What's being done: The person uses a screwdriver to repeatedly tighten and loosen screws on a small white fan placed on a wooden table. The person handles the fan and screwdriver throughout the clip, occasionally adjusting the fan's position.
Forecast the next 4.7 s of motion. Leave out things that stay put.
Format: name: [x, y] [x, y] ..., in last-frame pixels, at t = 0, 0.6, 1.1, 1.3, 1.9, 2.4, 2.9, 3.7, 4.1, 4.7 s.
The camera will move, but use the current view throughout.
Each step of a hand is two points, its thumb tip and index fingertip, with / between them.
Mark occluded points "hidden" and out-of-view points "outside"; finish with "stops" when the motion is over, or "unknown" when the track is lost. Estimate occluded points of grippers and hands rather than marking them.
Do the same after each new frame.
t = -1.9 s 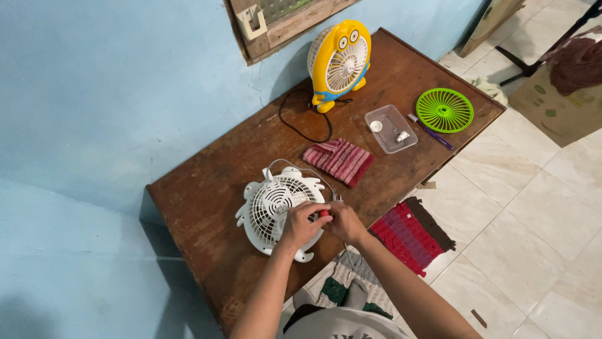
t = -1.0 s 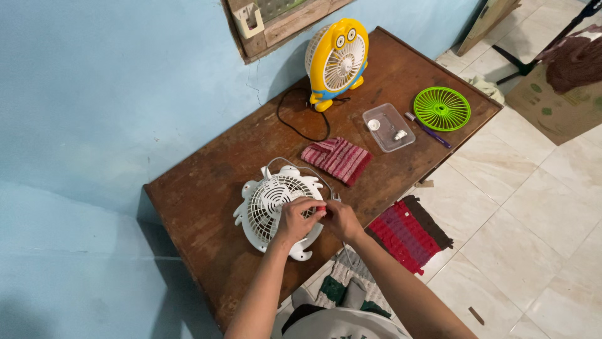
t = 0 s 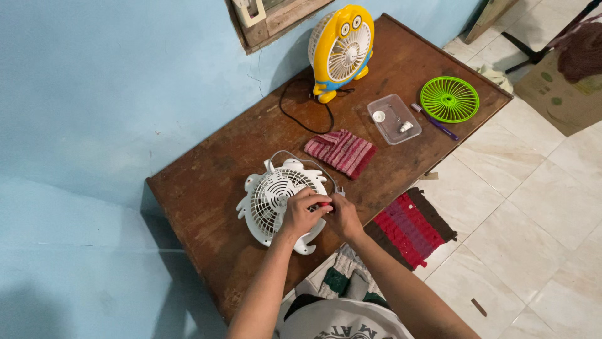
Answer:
left hand: [331, 209]/[328, 200] [329, 208]/[329, 198] [332, 208]/[332, 198] [330, 207]/[331, 197] [315, 209]/[313, 191] [307, 217]/[304, 193] [308, 225]/[305, 195] [309, 230]/[308, 197] stops
right hand: [321, 212]/[327, 202] [323, 213]/[326, 203] [325, 213]/[327, 201] [326, 212]/[329, 200] [326, 211]/[319, 195] [325, 209]/[330, 207] [327, 209]/[317, 203] [333, 212]/[337, 211] [325, 210]/[319, 204] [333, 213]/[338, 213]

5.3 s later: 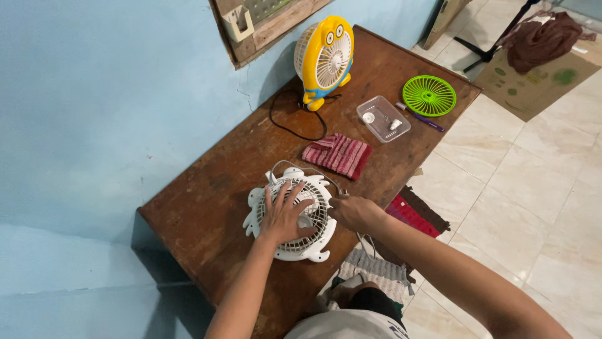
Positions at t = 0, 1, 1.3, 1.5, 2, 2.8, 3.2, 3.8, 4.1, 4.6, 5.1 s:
left hand: [315, 234]/[312, 202] [316, 232]/[313, 201] [318, 233]/[315, 202] [318, 233]/[314, 202] [319, 231]/[315, 199] [318, 230]/[313, 200] [332, 220]/[324, 202] [335, 215]/[329, 201] [330, 213]/[328, 197] [334, 217]/[330, 197] [335, 216]/[331, 197]
right hand: [338, 215]/[336, 213] [335, 213]/[331, 210] [338, 213]/[340, 210] [332, 215]/[345, 207] [338, 213]/[335, 211] [338, 216]/[330, 210] [326, 206]/[332, 185] [330, 212]/[337, 199] stops

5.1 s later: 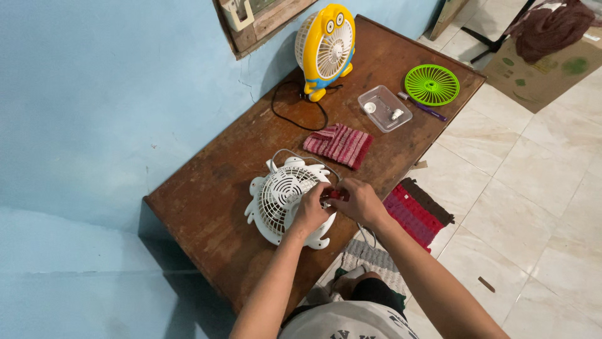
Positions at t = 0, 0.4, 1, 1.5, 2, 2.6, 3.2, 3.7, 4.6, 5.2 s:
red and black screwdriver: [333, 195] [329, 194] [330, 196] [333, 196] [334, 196] [338, 202] [337, 196] [368, 191] [361, 139] [340, 128]
left hand: [336, 205]/[332, 186] [333, 203]/[332, 186] [333, 202]/[331, 191] [333, 200]/[334, 189] [332, 200]/[336, 188] [342, 209]/[340, 195] [337, 201]/[340, 187] [344, 187]/[348, 182] [359, 133]/[358, 132] [337, 118]/[342, 119]
right hand: [334, 202]/[336, 189] [341, 201]/[341, 188] [331, 205]/[333, 197] [332, 205]/[339, 198] [334, 208]/[336, 199] [337, 213]/[339, 202] [333, 204]/[338, 196] [369, 192]/[362, 176] [402, 132]/[399, 128] [362, 137]/[359, 136]

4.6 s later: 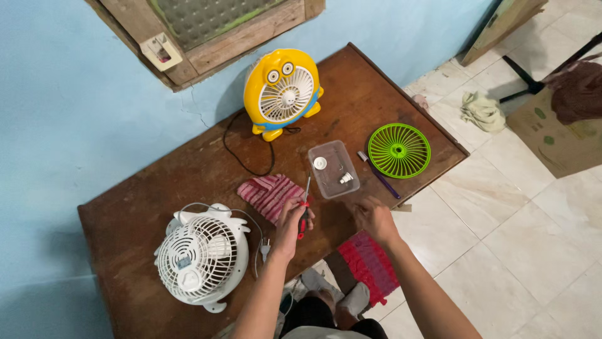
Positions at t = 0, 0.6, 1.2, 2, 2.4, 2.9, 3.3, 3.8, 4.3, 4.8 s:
red and black screwdriver: [304, 212] [288, 192] [303, 182] [347, 172] [355, 171] [335, 194] [277, 242] [193, 326] [189, 338] [192, 333]
small metal screw: hidden hidden hidden [369, 149] [375, 149] [348, 166] [286, 212] [207, 287] [203, 300] [206, 297]
left hand: [301, 206]/[304, 202] [287, 181]/[294, 182] [307, 174]/[314, 175] [350, 175]/[350, 171] [359, 173]/[355, 167] [339, 196]/[335, 190] [280, 245]/[275, 236] [194, 330]/[193, 317] outside/[189, 326] [193, 338]/[192, 326]
right hand: [356, 210]/[355, 204] [327, 192]/[326, 189] [330, 184]/[328, 177] [376, 142]/[369, 145] [381, 143]/[374, 146] [352, 158]/[346, 159] [290, 205]/[285, 206] [209, 277]/[206, 280] [206, 295]/[202, 292] [209, 292]/[205, 290]

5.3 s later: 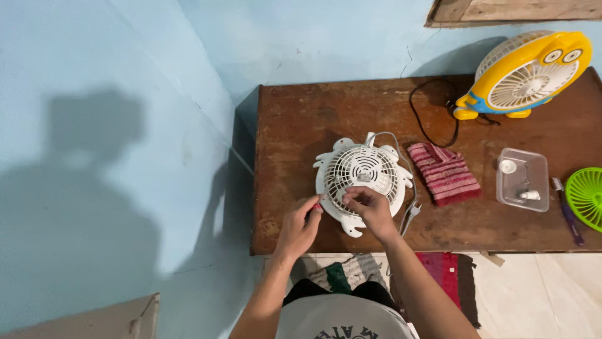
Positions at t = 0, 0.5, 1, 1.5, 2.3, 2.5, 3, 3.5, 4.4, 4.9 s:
small white fan: [361, 183] [367, 178] [390, 174] [394, 170] stops
red and black screwdriver: [315, 207] [313, 197] [349, 222] [392, 230] [435, 221] [423, 218] [417, 217] [406, 209] [399, 200] [400, 201]
left hand: [318, 207]/[321, 195] [313, 204]/[316, 192] [357, 218]/[359, 212] [398, 224]/[393, 219] [381, 193]/[384, 187] [386, 192]/[394, 185] [387, 197]/[397, 190] [386, 198]/[397, 192] [393, 210]/[398, 201] [394, 213]/[401, 202]
right hand: [345, 200]/[344, 190] [351, 207]/[352, 193] [400, 207]/[405, 192] [423, 216]/[425, 205] [450, 231]/[456, 229] [429, 223]/[440, 216] [420, 221]/[429, 214] [398, 216]/[407, 202] [401, 207]/[404, 203] [395, 202]/[405, 199]

